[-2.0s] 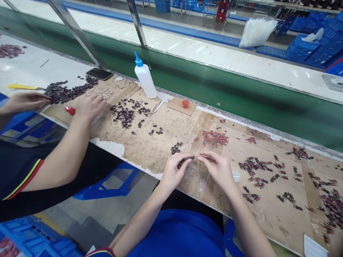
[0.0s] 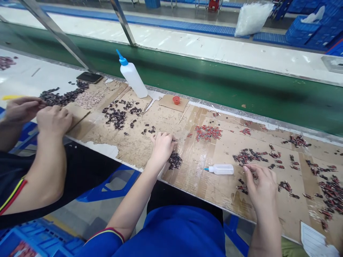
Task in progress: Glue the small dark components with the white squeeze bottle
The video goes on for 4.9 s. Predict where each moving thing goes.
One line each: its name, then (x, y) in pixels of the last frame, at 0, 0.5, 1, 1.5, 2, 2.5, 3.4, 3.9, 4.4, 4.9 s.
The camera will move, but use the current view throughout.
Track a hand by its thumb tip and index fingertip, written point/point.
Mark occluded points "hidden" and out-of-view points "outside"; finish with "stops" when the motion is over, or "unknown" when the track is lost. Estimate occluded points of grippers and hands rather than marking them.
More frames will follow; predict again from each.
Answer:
small white squeeze bottle with blue tip: (221, 169) (221, 171) (237, 167) (217, 165) (216, 164) (215, 164) (207, 158) stops
small dark component: hidden (199, 159) (198, 158) (198, 164) (198, 164) (197, 165) (185, 156) (186, 155) (190, 156) (192, 158)
small red component: hidden hidden hidden hidden hidden hidden hidden (204, 140) (192, 155) (194, 158)
left hand: (175, 140)/(175, 143) (198, 160)/(200, 163) (197, 160)/(200, 159) (196, 163)/(198, 161) (196, 163)/(198, 163) (195, 162)/(198, 164) (183, 157)/(186, 152) (184, 156)/(184, 153) (190, 159)/(189, 154) (193, 162)/(190, 154)
right hand: (245, 168)/(243, 167) (218, 173)/(219, 165) (235, 163)/(233, 162) (217, 161)/(215, 167) (216, 161)/(213, 166) (214, 162)/(213, 166) (214, 141)/(218, 140) (204, 140)/(203, 142) (193, 157)/(190, 155) (196, 160)/(193, 159)

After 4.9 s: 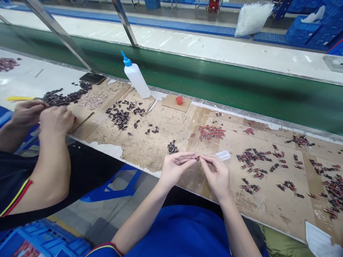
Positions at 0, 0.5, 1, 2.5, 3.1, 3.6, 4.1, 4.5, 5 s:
small white squeeze bottle with blue tip: (221, 156) (221, 156) (221, 156) (228, 159) (217, 160) (217, 159) (216, 159) (216, 159) (220, 158)
right hand: (201, 160)/(198, 159) (203, 163)/(198, 161) (204, 164)/(199, 162) (226, 158)/(226, 157) (216, 157)/(215, 163) (216, 157)/(214, 161) (215, 158)/(213, 161) (217, 157)/(216, 161) (223, 142)/(226, 140)

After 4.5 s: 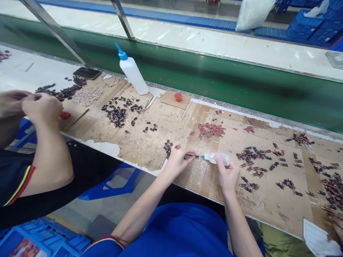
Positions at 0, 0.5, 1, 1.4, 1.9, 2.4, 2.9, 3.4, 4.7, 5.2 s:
small white squeeze bottle with blue tip: (217, 158) (220, 157) (227, 158) (227, 158) (227, 158) (227, 158) (227, 158) (227, 158) (227, 158) (233, 157)
small dark component: (197, 156) (197, 157) (190, 148) (192, 148) (194, 151) (196, 152) (199, 155) (207, 158) hidden hidden
small red component: hidden hidden hidden (195, 148) (196, 151) (198, 152) (200, 155) (209, 157) hidden hidden
left hand: (194, 157)/(197, 156) (193, 156)/(197, 158) (187, 149)/(192, 148) (188, 149)/(193, 149) (191, 152)/(197, 152) (195, 154)/(198, 153) (197, 157)/(200, 157) (204, 156)/(206, 155) (177, 144)/(176, 142) (185, 150)/(188, 150)
right hand: (216, 156)/(215, 160) (223, 141)/(226, 138) (200, 136)/(198, 137) (195, 148)/(196, 149) (194, 153)/(193, 153) (198, 154)/(195, 153) (201, 156)/(197, 157) (210, 159)/(206, 158) (232, 159)/(237, 148) (226, 161)/(232, 156)

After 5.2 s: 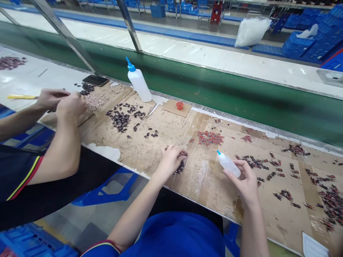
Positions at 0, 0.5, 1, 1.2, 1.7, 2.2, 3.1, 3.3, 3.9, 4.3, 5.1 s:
small white squeeze bottle with blue tip: (229, 165) (223, 163) (215, 163) (215, 162) (217, 162) (214, 162) (224, 166) stops
small dark component: (186, 157) (196, 162) (196, 163) (196, 162) (196, 163) (196, 162) (196, 162) (192, 156) (193, 157) (194, 161) (199, 164)
small red component: hidden hidden hidden hidden hidden hidden hidden hidden (196, 157) (196, 160) (201, 163)
left hand: (184, 157)/(187, 157) (193, 164)/(195, 163) (193, 164)/(196, 165) (193, 163)/(196, 165) (193, 163)/(196, 165) (193, 163)/(196, 165) (193, 160)/(196, 162) (189, 157)/(193, 155) (190, 159)/(195, 158) (192, 161)/(197, 161) (196, 165)/(200, 164)
right hand: (223, 169)/(229, 164) (221, 160)/(221, 165) (212, 161)/(211, 164) (212, 161)/(210, 165) (215, 161)/(212, 164) (212, 161)/(210, 165) (208, 143)/(205, 143) (207, 143)/(206, 143) (197, 156)/(195, 156) (196, 160)/(194, 160) (200, 163)/(200, 161)

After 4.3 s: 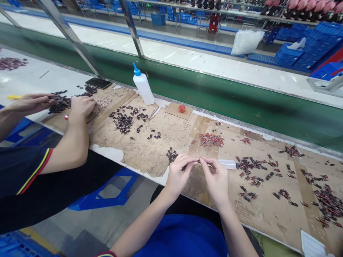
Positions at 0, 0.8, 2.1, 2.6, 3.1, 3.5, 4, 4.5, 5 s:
small white squeeze bottle with blue tip: (227, 165) (227, 165) (243, 168) (223, 168) (221, 167) (223, 167) (223, 167) (220, 166) (209, 165)
small dark component: hidden hidden (201, 168) (199, 166) (198, 166) (199, 166) (199, 166) (192, 161) (186, 155)
left hand: (196, 161)/(201, 161) (200, 165)/(204, 164) (200, 168)/(203, 169) (196, 168)/(200, 163) (196, 167)/(200, 162) (196, 167)/(199, 164) (195, 168)/(198, 166) (189, 162)/(194, 162) (184, 156)/(187, 154)
right hand: (200, 160)/(198, 160) (204, 163)/(203, 162) (239, 165)/(238, 164) (218, 165)/(217, 172) (215, 165)/(214, 170) (217, 165)/(217, 173) (217, 165)/(215, 171) (219, 164)/(223, 163) (204, 145)/(203, 147)

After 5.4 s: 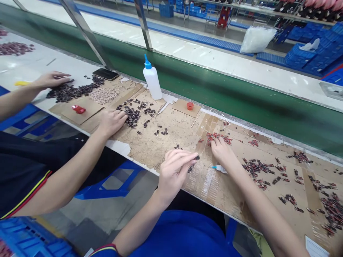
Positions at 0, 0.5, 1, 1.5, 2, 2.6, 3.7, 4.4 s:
small white squeeze bottle with blue tip: (221, 168) (221, 168) (221, 168) (221, 168) (221, 168) (221, 168) (236, 166) (229, 167)
small dark component: (197, 158) (201, 160) (206, 162) (206, 166) (209, 165) hidden hidden hidden
small red component: hidden (213, 151) (208, 161) (208, 164) (211, 164) hidden hidden hidden
left hand: (194, 160)/(201, 156) (198, 161)/(203, 158) (202, 164)/(207, 162) (203, 165)/(210, 166) (208, 166)/(214, 165) (197, 159)/(198, 148) (199, 164)/(205, 161) (200, 164)/(203, 164)
right hand: (214, 146)/(210, 146) (213, 150)/(213, 152) (209, 161)/(209, 164) (207, 166)/(210, 168) (211, 165)/(213, 167) (240, 165)/(240, 166) (228, 163)/(227, 166) (220, 164)/(217, 167)

